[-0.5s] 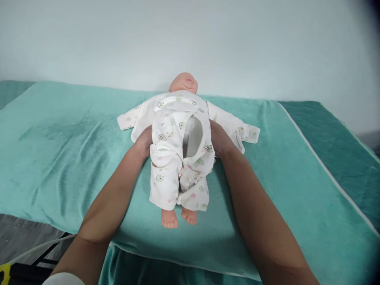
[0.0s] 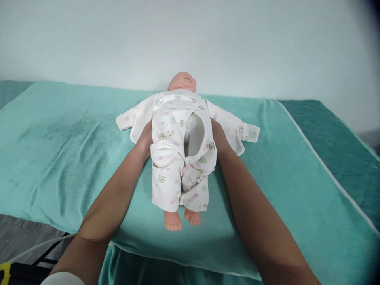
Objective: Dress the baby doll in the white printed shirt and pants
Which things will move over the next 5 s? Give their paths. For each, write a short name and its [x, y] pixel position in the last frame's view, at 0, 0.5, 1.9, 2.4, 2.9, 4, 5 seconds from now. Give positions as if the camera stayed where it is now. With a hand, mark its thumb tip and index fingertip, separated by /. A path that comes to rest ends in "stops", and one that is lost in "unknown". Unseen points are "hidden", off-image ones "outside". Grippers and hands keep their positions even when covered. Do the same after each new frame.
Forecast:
white printed baby pants: [182, 154] [186, 157] [184, 157] [181, 161] [182, 162] [179, 159] [179, 156]
white printed baby shirt: [186, 112] [186, 109] [187, 113] [184, 119] stops
left hand: [162, 121]/[164, 124] [167, 119]/[167, 119] [163, 120]/[165, 120] [156, 109]/[158, 107] [176, 107]/[172, 106] [165, 99]/[162, 100] [166, 103]/[173, 101]
right hand: [195, 122]/[193, 122] [197, 119]/[195, 119] [197, 119]/[200, 120] [200, 113]/[199, 111] [188, 115]/[191, 111] [183, 102]/[190, 106] [189, 102]/[182, 102]

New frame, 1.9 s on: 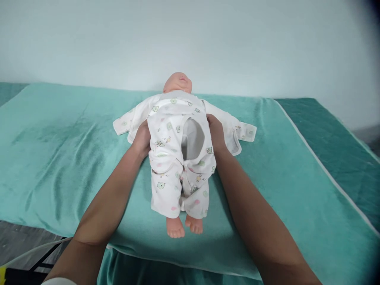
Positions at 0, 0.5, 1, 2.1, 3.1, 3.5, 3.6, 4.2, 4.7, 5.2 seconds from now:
white printed baby pants: [181, 157] [178, 161] [179, 162] [177, 159] [177, 156] [175, 154] [176, 154] [178, 165] [175, 174] [177, 163]
left hand: [160, 120]/[162, 120] [152, 109]/[155, 107] [173, 106]/[168, 106] [161, 99]/[159, 100] [163, 103]/[169, 101] [154, 125]/[158, 116] [150, 140]/[156, 131] [153, 209]/[156, 204] [137, 222]/[141, 226] [146, 214]/[146, 220]
right hand: [194, 119]/[197, 119] [197, 112]/[196, 111] [185, 115]/[188, 111] [180, 102]/[187, 106] [185, 102]/[179, 102] [196, 128]/[192, 111] [198, 147]/[197, 125] [176, 222]/[163, 214] [180, 244]/[174, 242] [185, 216]/[194, 218]

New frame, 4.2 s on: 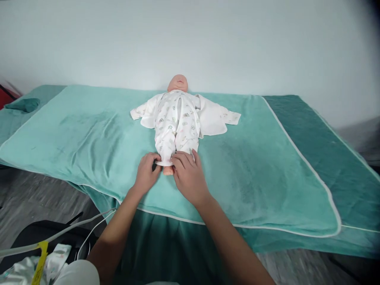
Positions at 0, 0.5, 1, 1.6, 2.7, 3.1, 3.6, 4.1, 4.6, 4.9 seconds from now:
left hand: [159, 165]/[161, 161] [149, 166]/[151, 171] [154, 163]/[154, 170] [149, 148]/[153, 145] [161, 127]/[160, 131] [153, 130]/[154, 136] [150, 130]/[154, 133] [152, 129]/[157, 131] [165, 123]/[164, 116] [158, 116]/[159, 112]
right hand: [175, 168]/[166, 164] [176, 177]/[172, 172] [182, 171]/[188, 171] [200, 152]/[197, 153] [187, 136]/[184, 135] [196, 144]/[192, 148] [205, 141]/[199, 142] [205, 140]/[199, 140] [194, 122]/[195, 113] [197, 120]/[197, 115]

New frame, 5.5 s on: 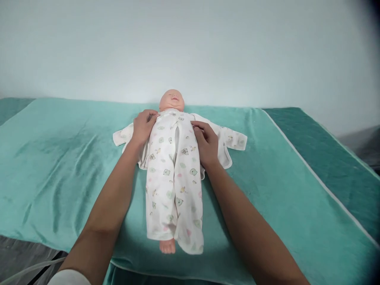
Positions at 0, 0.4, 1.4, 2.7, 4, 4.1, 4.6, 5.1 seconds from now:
white printed baby shirt: [179, 138] [178, 138] [172, 142] [172, 141] [177, 143] stops
left hand: [157, 115]/[158, 116] [157, 117]/[155, 119] [142, 123]/[145, 126] [178, 157]/[167, 171] [170, 110]/[171, 112] [170, 109]/[170, 111] [175, 105]/[177, 108] [174, 107]/[174, 107]
right hand: [196, 128]/[191, 124] [201, 127]/[198, 122] [202, 134]/[199, 135] [166, 142]/[168, 137] [177, 114]/[183, 120] [179, 113]/[185, 119] [180, 106]/[182, 112] [180, 106]/[179, 109]

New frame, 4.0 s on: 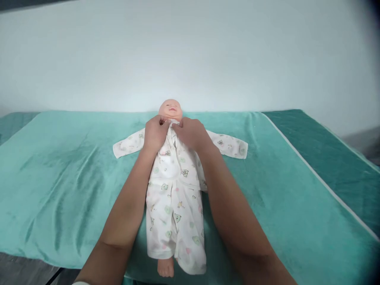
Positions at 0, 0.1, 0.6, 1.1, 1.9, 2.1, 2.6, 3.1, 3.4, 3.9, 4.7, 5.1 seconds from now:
left hand: [168, 121]/[169, 123] [168, 120]/[168, 122] [172, 117]/[174, 119] [171, 118]/[172, 119] [168, 121]/[170, 120] [167, 123]/[169, 122] [168, 122]/[170, 123] [166, 123]/[170, 121] [164, 131]/[168, 130] [172, 137]/[173, 137] [174, 132]/[174, 137] [175, 130]/[172, 136]
right hand: [175, 125]/[181, 130] [177, 124]/[183, 130] [178, 117]/[179, 124] [177, 117]/[176, 121] [173, 124]/[171, 126] [175, 122]/[174, 120] [175, 123]/[174, 122] [180, 123]/[180, 124] [170, 142]/[177, 140] [177, 134]/[180, 138] [177, 133]/[178, 133] [171, 142]/[176, 135]

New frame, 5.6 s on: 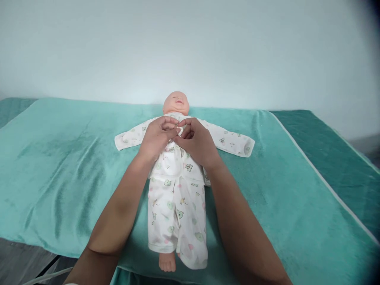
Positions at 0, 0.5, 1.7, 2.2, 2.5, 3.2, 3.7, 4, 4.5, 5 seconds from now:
left hand: [181, 130]/[178, 125] [178, 135]/[179, 137] [183, 147]/[180, 151] [184, 147]/[180, 152] [184, 148]/[182, 151] [184, 150]/[183, 148] [180, 154]/[183, 146] [176, 156]/[183, 148] [178, 143]/[179, 144] [182, 136]/[185, 121]
right hand: [175, 138]/[178, 129] [176, 147]/[183, 134] [186, 146]/[188, 157] [185, 147]/[188, 159] [188, 144]/[189, 157] [184, 150]/[187, 147] [181, 156]/[185, 149] [185, 150]/[190, 149] [195, 143]/[196, 140] [183, 141]/[182, 127]

